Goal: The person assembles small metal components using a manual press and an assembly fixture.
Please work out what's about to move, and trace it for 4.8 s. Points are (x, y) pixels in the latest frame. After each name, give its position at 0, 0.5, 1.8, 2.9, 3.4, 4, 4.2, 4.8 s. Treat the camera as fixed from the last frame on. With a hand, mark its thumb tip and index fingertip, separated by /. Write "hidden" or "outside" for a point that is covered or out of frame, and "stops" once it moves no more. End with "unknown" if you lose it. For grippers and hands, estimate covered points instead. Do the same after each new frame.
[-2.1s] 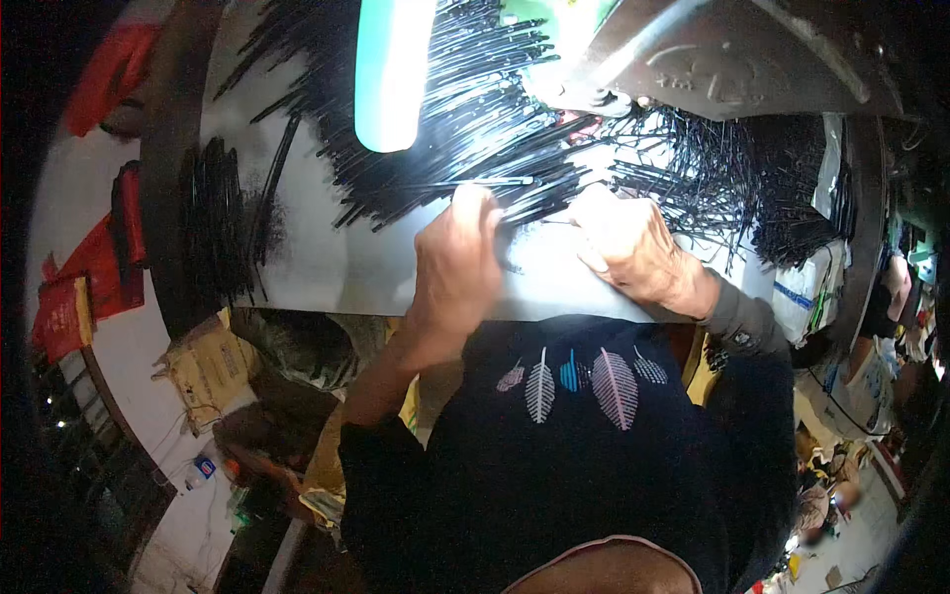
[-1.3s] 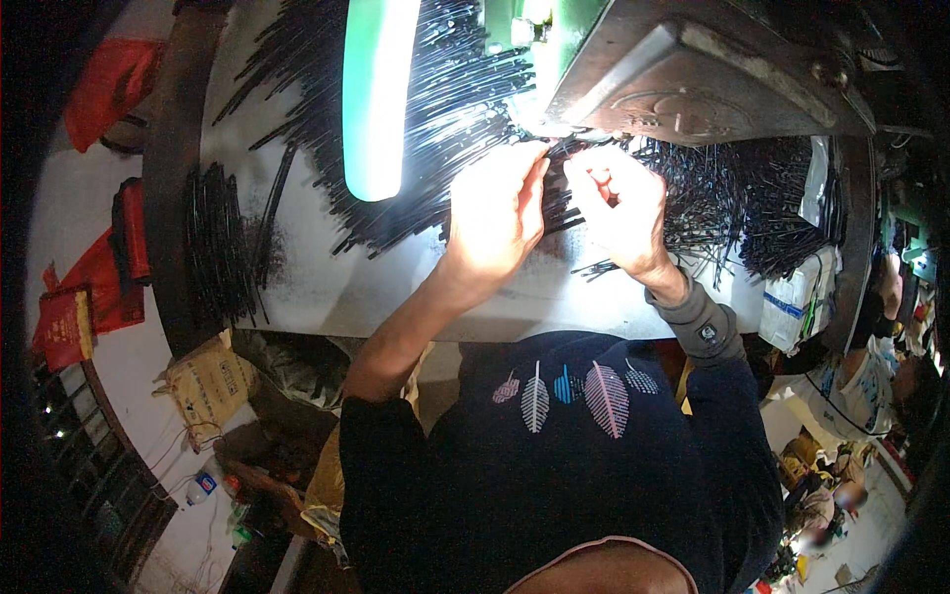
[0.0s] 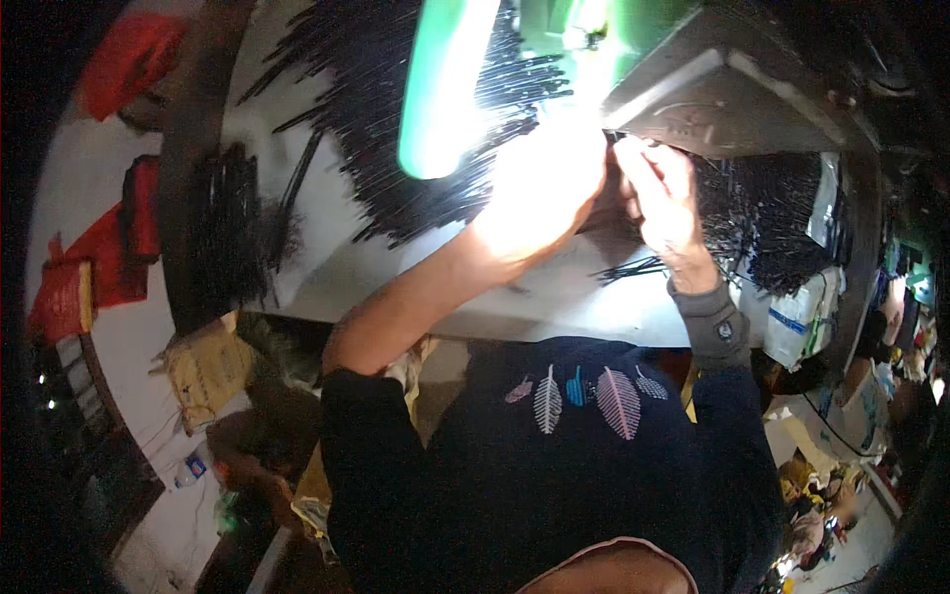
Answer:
long black folding metal rib: hidden (535, 171) (576, 146) hidden (560, 169) (554, 179) (577, 136) (591, 133)
short black metal strut: hidden (580, 236) (623, 176) (636, 165) (576, 199) hidden hidden hidden
left hand: (580, 181)/(601, 147) (512, 205)/(519, 183) (554, 160)/(574, 132) (570, 153)/(584, 142) (544, 206)/(542, 203) (473, 158)/(496, 166) (535, 151)/(551, 137) (529, 116)/(544, 110)
right hand: (623, 155)/(612, 155) (581, 197)/(567, 198) (595, 187)/(589, 179) (605, 172)/(602, 170) (611, 188)/(590, 174) (658, 170)/(615, 161) (690, 148)/(655, 145) (654, 160)/(639, 150)

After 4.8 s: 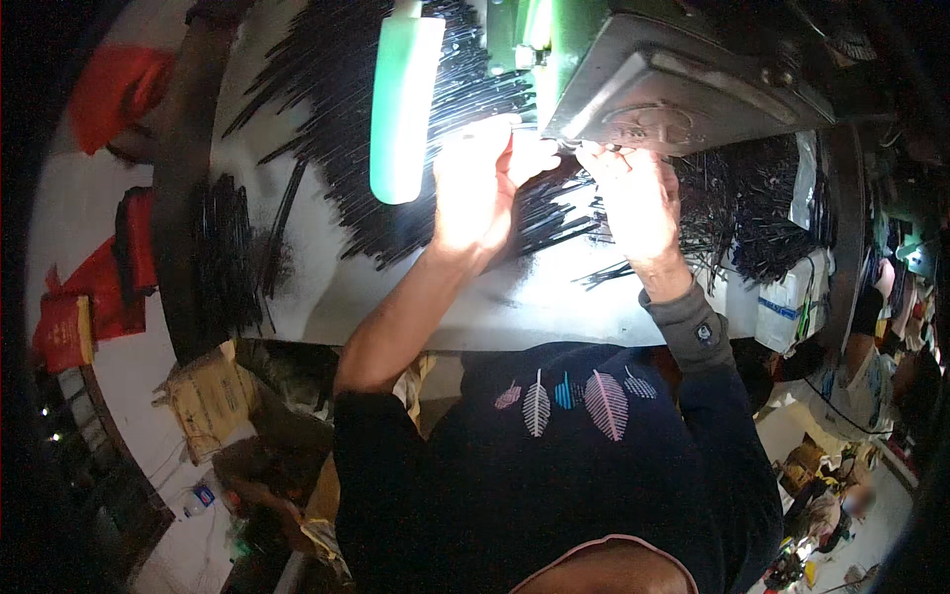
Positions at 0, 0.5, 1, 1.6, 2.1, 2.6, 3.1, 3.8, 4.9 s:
long black folding metal rib: (561, 143) (552, 144) (549, 142) (546, 140) (565, 145) (571, 209) (574, 257) (530, 242) (517, 250)
left hand: (500, 131)/(514, 125) (495, 144)/(510, 136) (510, 144)/(521, 133) (503, 153)/(518, 133) (525, 149)/(530, 127) (486, 134)/(501, 128) (537, 179)/(547, 174) (561, 171)/(557, 158) (566, 167)/(560, 142)
right hand: (625, 163)/(611, 155) (654, 156)/(627, 152) (621, 153)/(617, 162) (638, 153)/(612, 160) (635, 150)/(610, 154) (674, 247)/(670, 226) (653, 211)/(649, 198) (591, 170)/(583, 163) (600, 157)/(590, 178)

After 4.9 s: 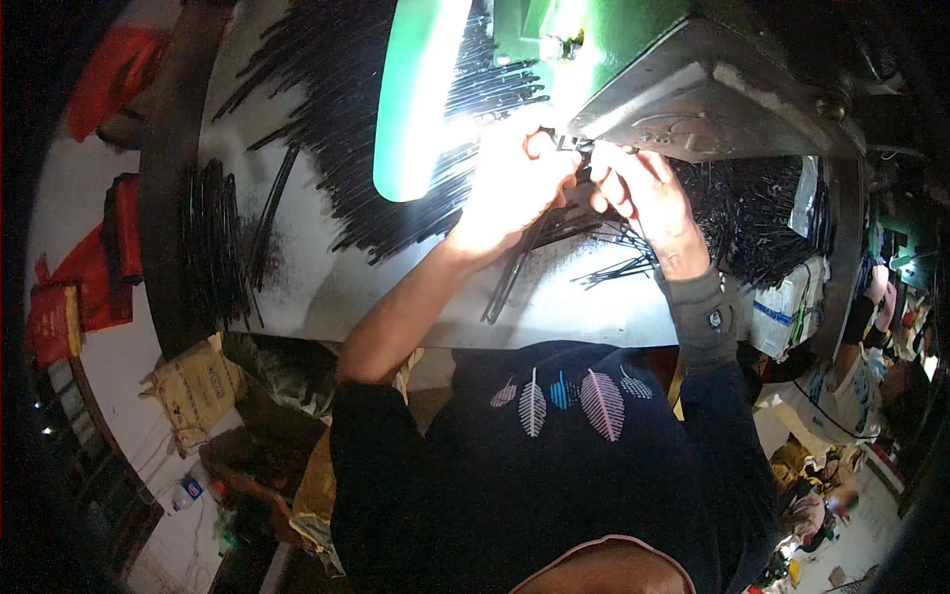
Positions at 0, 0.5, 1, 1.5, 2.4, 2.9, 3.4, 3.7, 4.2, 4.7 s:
long black folding metal rib: (524, 249) (540, 252) (543, 242) (547, 245) (540, 255) (286, 268) stops
long black folding metal rib: hidden hidden hidden hidden hidden (507, 260) (529, 242) (526, 246) (525, 207) (521, 176)
short black metal strut: hidden hidden hidden hidden hidden hidden hidden hidden (601, 220) (573, 175)
left hand: (574, 164)/(569, 138) (589, 157)/(579, 154) (583, 141)/(572, 145) (590, 149)/(581, 144) (591, 142)/(587, 142) (438, 232)/(427, 207) (517, 244)/(520, 224) (514, 241)/(516, 227) (518, 207)/(523, 199) (503, 197)/(505, 182)
right hand: (609, 155)/(597, 176) (564, 218)/(551, 248) (578, 200)/(559, 228) (584, 199)/(572, 231) (570, 202)/(553, 237) (614, 269)/(608, 255) (620, 247)/(616, 237) (618, 240)/(609, 223) (604, 226)/(595, 212) (573, 204)/(573, 185)

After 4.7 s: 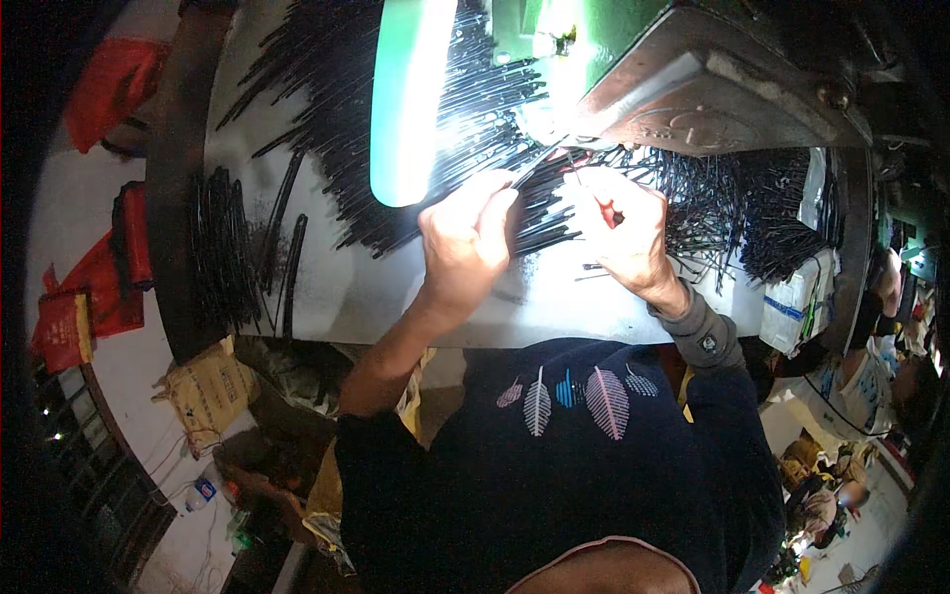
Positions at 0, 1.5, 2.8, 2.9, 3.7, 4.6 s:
long black folding metal rib: (522, 175) (513, 171) (510, 173) (510, 174) (539, 144) (553, 169)
short black metal strut: (576, 172) (567, 177) (571, 173) (571, 173) (589, 146) hidden
left hand: (505, 196)/(507, 182) (488, 193)/(491, 182) (492, 188)/(492, 178) (493, 189)/(493, 179) (507, 169)/(530, 147) (543, 203)/(548, 175)
right hand: (577, 201)/(576, 182) (568, 197)/(563, 186) (575, 197)/(563, 184) (575, 196)/(562, 183) (593, 167)/(579, 159) (598, 164)/(576, 157)

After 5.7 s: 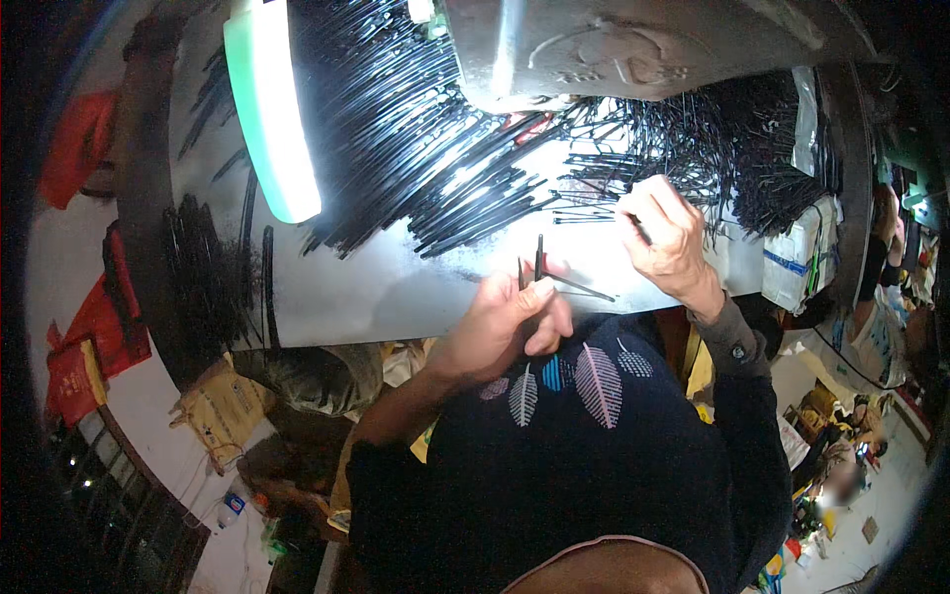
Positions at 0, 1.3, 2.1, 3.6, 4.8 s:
long black folding metal rib: (539, 267) (526, 180) (524, 171) (530, 193) (510, 156)
short black metal strut: hidden (562, 179) (555, 168) (548, 141) (542, 164)
left hand: (547, 281)/(569, 270) (505, 184)/(536, 201) (518, 184)/(532, 203) (529, 203)/(525, 234) (510, 175)/(516, 209)
right hand: (625, 217)/(630, 210) (554, 182)/(541, 156) (553, 176)/(545, 155) (540, 167)/(548, 169) (542, 173)/(538, 166)

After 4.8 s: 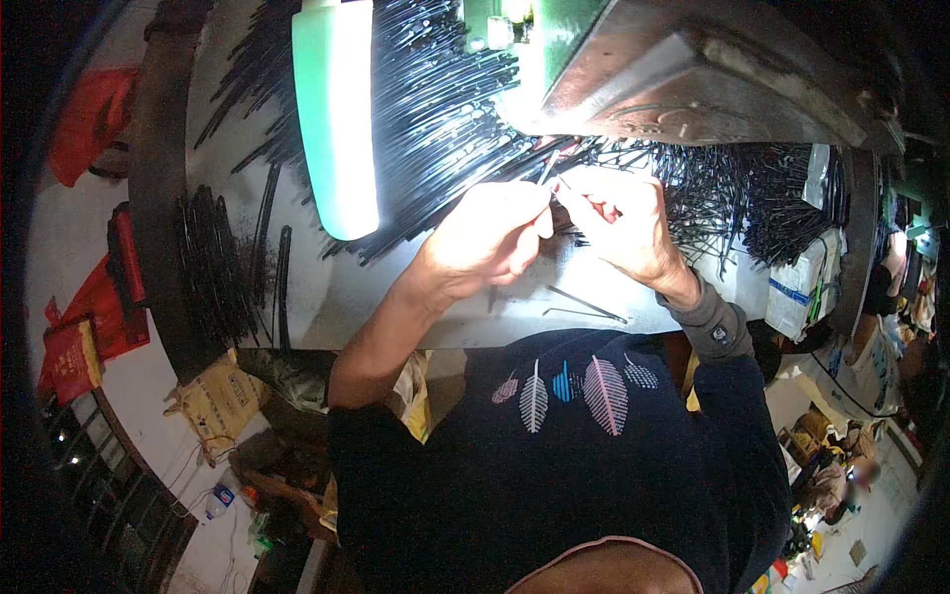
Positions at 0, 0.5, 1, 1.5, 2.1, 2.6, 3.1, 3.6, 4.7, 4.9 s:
long black folding metal rib: (543, 178) hidden hidden hidden hidden hidden (553, 147) (564, 202) (552, 183) (551, 169)
short black metal strut: (570, 187) hidden hidden hidden hidden hidden (589, 152) (584, 201) (605, 280) (605, 280)
left hand: (542, 198)/(545, 231) (569, 145)/(562, 181) (565, 139)/(561, 171) (567, 139)/(561, 171) (572, 140)/(571, 175) (570, 139)/(566, 175) (559, 161)/(557, 197) (568, 218)/(557, 243) (539, 194)/(561, 207) (548, 193)/(563, 202)
right hand: (570, 196)/(566, 189) (588, 147)/(579, 142) (588, 143)/(578, 132) (583, 141)/(577, 137) (590, 141)/(583, 160) (585, 143)/(578, 135) (599, 145)/(580, 147) (584, 168)/(572, 173) (599, 221)/(603, 205) (601, 212)/(597, 194)

